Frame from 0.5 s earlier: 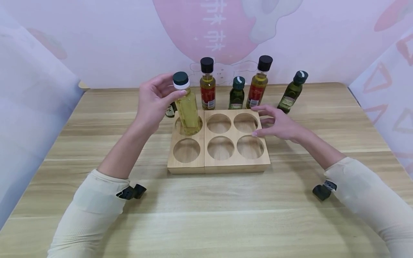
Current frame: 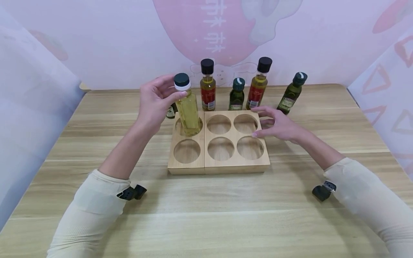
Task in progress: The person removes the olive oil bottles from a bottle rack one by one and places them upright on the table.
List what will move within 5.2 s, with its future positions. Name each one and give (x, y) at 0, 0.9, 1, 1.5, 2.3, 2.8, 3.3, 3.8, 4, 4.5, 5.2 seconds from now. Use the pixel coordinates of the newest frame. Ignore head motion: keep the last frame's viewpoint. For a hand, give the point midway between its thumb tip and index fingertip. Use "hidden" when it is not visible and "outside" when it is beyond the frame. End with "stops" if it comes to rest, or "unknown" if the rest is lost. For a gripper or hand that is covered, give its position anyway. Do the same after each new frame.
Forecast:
clear bottle of yellow oil with dark cap: (187, 108) (185, 104) (185, 104) (182, 102) (174, 99) (168, 97) (162, 97) (153, 95) (151, 95) (146, 98) (142, 100)
left hand: (178, 87) (174, 79) (173, 78) (168, 75) (159, 70) (151, 68) (143, 68) (133, 68) (130, 68) (127, 70) (124, 72)

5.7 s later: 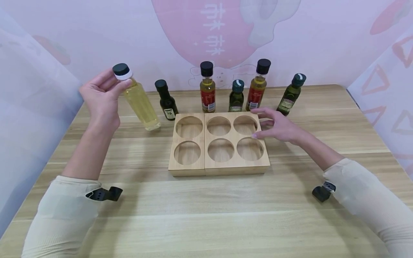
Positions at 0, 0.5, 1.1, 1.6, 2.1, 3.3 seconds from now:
left hand: (121, 74) (121, 74) (119, 73) (118, 74) (119, 74) (116, 85)

